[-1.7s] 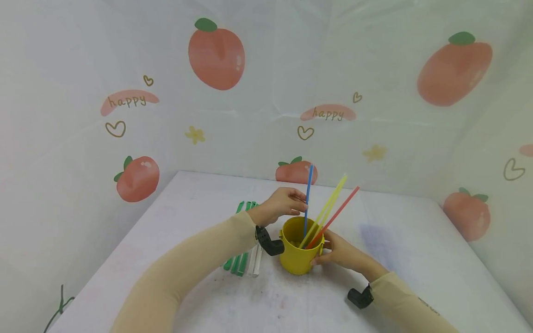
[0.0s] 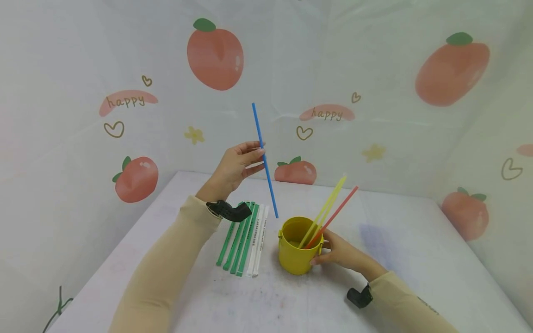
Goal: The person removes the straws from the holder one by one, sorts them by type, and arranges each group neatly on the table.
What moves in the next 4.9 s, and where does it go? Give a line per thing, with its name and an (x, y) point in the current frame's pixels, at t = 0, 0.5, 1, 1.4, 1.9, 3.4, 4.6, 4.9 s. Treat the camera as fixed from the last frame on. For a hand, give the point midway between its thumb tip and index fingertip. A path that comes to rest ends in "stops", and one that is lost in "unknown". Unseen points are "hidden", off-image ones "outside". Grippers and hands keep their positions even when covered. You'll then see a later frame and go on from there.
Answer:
blue straw: (266, 163) (239, 178) (229, 196) (223, 215) (222, 225) stops
left hand: (261, 148) (235, 160) (226, 181) (223, 199) (222, 211) (223, 217) (224, 208) (236, 193)

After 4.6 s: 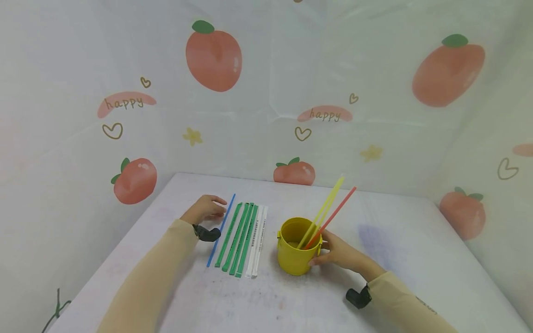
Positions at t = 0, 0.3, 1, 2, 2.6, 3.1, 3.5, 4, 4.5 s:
red straw: (330, 219) (330, 219) (330, 219) (330, 219) (331, 223) (329, 222) (316, 209) (292, 189) (262, 163)
left hand: (223, 209) (235, 193) (292, 193) (322, 228) (324, 235) (323, 235) (313, 220) (290, 187) (259, 161)

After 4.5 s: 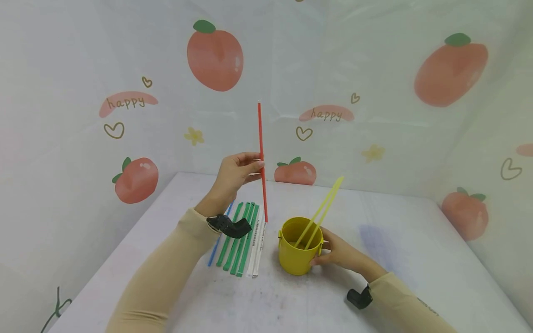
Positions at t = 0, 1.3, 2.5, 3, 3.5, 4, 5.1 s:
red straw: (263, 163) (217, 217) (217, 227) (217, 227) (217, 227) (217, 227) (218, 221)
left hand: (260, 161) (216, 212) (216, 222) (216, 222) (216, 222) (216, 221) (240, 199)

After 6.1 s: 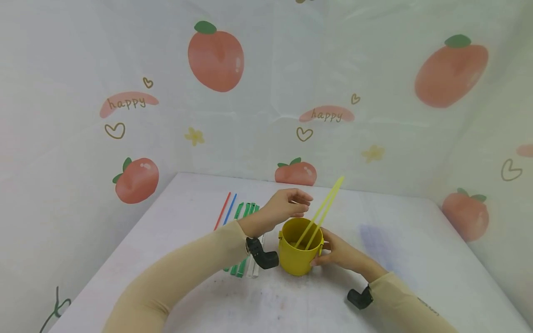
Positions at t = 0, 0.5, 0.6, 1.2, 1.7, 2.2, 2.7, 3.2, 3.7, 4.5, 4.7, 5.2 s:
yellow straw: (317, 214) (317, 214) (317, 214) (319, 213) (322, 213) (316, 207) (302, 191) (280, 172) (256, 182) (224, 202) (219, 209) (213, 218)
left hand: (309, 205) (317, 206) (317, 207) (320, 213) (321, 215) (316, 208) (303, 182) (277, 155) (253, 159) (223, 185) (219, 191) (213, 203)

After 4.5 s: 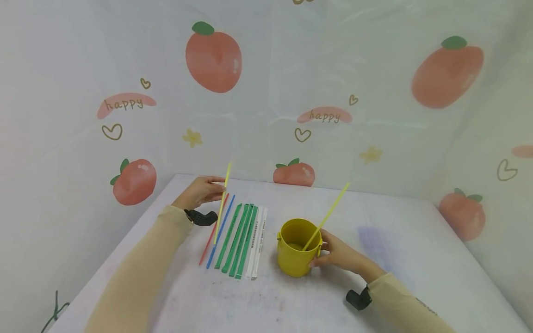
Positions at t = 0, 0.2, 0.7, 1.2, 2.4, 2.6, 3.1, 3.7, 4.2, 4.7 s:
yellow straw: (222, 203) (217, 210) (212, 220) (208, 227) stops
left hand: (221, 186) (218, 192) (211, 204) (209, 214) (210, 215) (210, 216) (210, 216) (209, 215) (215, 196) (250, 181)

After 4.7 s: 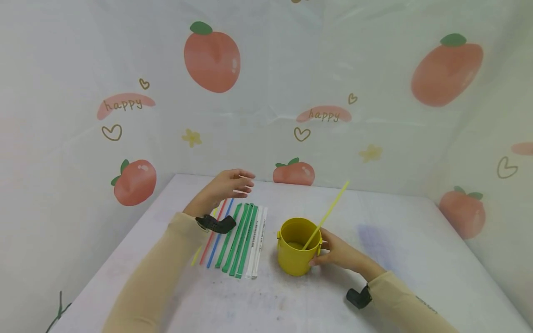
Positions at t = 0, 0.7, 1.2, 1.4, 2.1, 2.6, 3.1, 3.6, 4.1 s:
yellow straw: (326, 217) (326, 217) (326, 217) (326, 216) (326, 218) (319, 213) (303, 185) (267, 154) (233, 165)
left hand: (249, 181) (302, 195) (323, 211) (326, 215) (325, 223) (320, 214) (304, 180) (265, 148) (231, 154)

